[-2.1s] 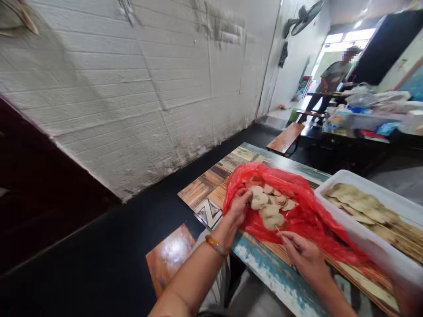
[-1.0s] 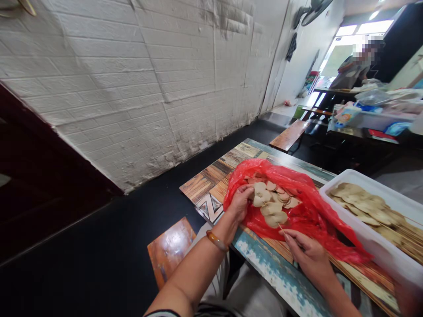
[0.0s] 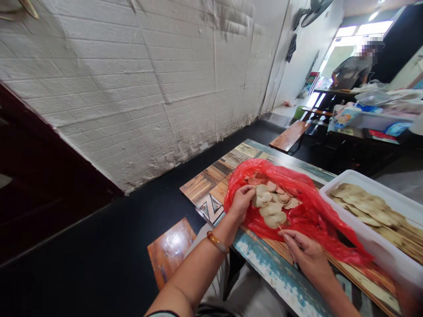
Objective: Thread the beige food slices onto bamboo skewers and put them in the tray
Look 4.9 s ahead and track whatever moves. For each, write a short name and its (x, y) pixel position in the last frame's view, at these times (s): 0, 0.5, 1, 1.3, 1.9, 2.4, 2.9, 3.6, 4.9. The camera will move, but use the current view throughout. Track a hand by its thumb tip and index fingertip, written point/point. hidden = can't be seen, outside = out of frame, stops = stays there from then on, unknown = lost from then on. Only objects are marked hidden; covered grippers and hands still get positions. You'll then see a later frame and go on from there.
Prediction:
bamboo skewer with beige slices: (277, 224) (277, 224) (277, 223) (277, 221) (274, 220) (275, 221) (279, 214) (278, 211) (293, 202)
round beige food slice: (262, 197) (263, 197) (263, 197) (262, 194) (259, 194) (261, 195) (265, 188) (263, 185) (277, 172)
left hand: (258, 191)/(259, 190) (260, 191)/(260, 190) (261, 193)/(260, 194) (252, 183)/(258, 189) (259, 189)/(258, 188) (261, 191)/(262, 192) (262, 190)/(265, 193) (267, 193)/(271, 194) (257, 183)/(266, 189)
right hand: (285, 238)/(279, 235) (285, 237)/(279, 235) (285, 237)/(279, 234) (285, 235)/(278, 234) (284, 236)/(279, 236) (286, 236)/(281, 240) (289, 228)/(282, 232) (285, 225)/(279, 231) (309, 223)/(297, 220)

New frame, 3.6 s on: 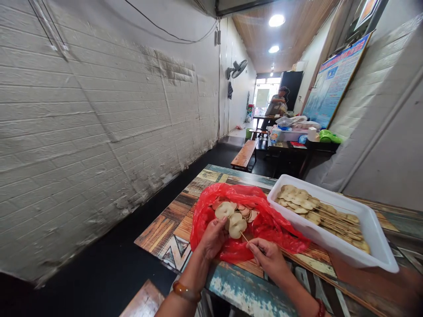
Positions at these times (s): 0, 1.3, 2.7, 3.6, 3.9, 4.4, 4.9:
bamboo skewer with beige slices: (241, 232) (250, 219) (310, 203) hidden hidden hidden hidden
round beige food slice: (225, 211) (233, 196) (288, 191) hidden hidden hidden hidden
left hand: (229, 218)/(233, 218) (219, 211)/(228, 214) (225, 215)/(232, 217) (226, 218)/(234, 219) stops
right hand: (249, 245)/(246, 253) (264, 234)/(257, 235) (323, 205)/(324, 209) (292, 263)/(293, 255) (293, 260)/(295, 257) (292, 260)/(293, 257) (293, 267)/(293, 269)

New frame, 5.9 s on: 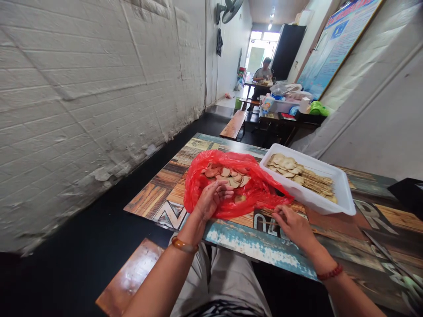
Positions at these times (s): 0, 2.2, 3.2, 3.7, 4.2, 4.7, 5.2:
bamboo skewer: (281, 212) (261, 197) (256, 207) (260, 209) (261, 212) (258, 206) (255, 207)
left hand: (220, 182)/(227, 183) (216, 183)/(216, 190) (231, 198)/(228, 195) (238, 208)/(238, 200) (240, 199)/(238, 201) (240, 201)/(239, 199) (222, 189)/(221, 188)
right hand: (275, 216)/(276, 214) (280, 205)/(276, 200) (245, 194)/(244, 199) (246, 200)/(245, 202) (243, 195)/(244, 198) (250, 187)/(243, 190) (246, 190)/(240, 187)

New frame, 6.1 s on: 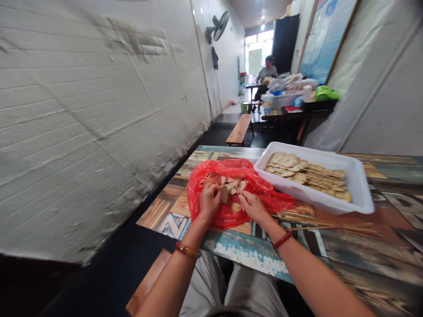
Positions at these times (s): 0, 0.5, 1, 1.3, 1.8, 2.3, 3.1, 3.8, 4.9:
bamboo skewer: (248, 211) (255, 222) (257, 221) (255, 216) (251, 218) (243, 215) (241, 219) (241, 218) (239, 214)
broad beige food slice: (224, 194) (229, 195) (232, 198) (235, 198) (228, 195) (217, 195) (215, 198) (216, 198) (220, 196)
left hand: (220, 192)/(220, 194) (227, 195)/(224, 195) (226, 197)/(224, 197) (221, 197)/(220, 193) (227, 196)/(228, 197) (217, 195)/(218, 196) (217, 197)/(216, 193) (220, 199)/(217, 195) (215, 196)/(219, 197)
right hand: (240, 196)/(235, 194) (236, 197)/(235, 200) (237, 197)/(239, 200) (237, 195)/(239, 198) (235, 198)/(233, 198) (232, 205)/(226, 200) (231, 210)/(224, 206) stops

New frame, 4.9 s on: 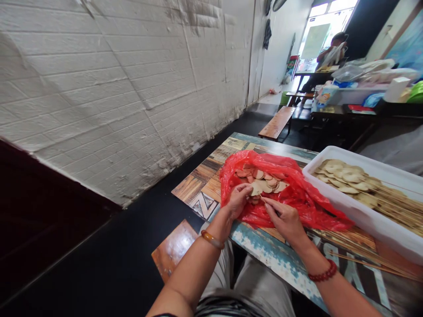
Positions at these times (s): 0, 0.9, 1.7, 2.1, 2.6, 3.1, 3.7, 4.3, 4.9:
bamboo skewer: (276, 214) (273, 212) (271, 211) (270, 211) (270, 211) (271, 211) (271, 211) (269, 211) (266, 209)
right hand: (267, 206)/(260, 199) (266, 208)/(259, 200) (266, 206)/(261, 204) (265, 206)/(260, 205) (265, 206)/(261, 206) (266, 205)/(261, 205) (266, 205)/(261, 205) (264, 205)/(259, 206) (264, 207)/(261, 210)

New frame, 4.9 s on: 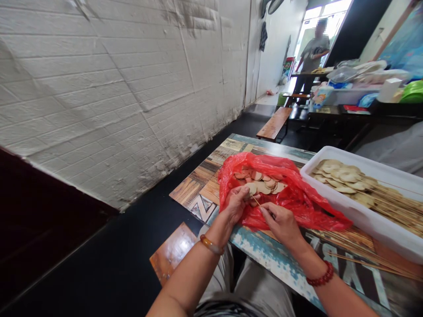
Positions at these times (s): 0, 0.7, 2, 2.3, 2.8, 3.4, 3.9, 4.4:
bamboo skewer: (264, 211) (272, 211) (285, 208) (283, 211) (287, 224) (284, 225) (287, 223) (269, 210)
broad beige food slice: (251, 189) (261, 191) (269, 190) (268, 191) (269, 187) (266, 187) (268, 188) (257, 200)
oval beige food slice: hidden hidden (250, 186) (249, 187) (255, 189) (260, 192) (249, 186) (243, 184)
left hand: (250, 188)/(253, 190) (257, 195)/(259, 192) (247, 184)/(242, 186) (246, 186)/(243, 183) (253, 192)/(250, 191) (259, 196)/(255, 196) (247, 189)/(244, 187) (243, 187)/(238, 183)
right hand: (262, 209)/(260, 212) (266, 204)/(263, 209) (276, 199)/(273, 203) (275, 200)/(272, 204) (276, 197)/(272, 198) (270, 199)/(267, 201) (275, 197)/(271, 198) (264, 208)/(260, 211)

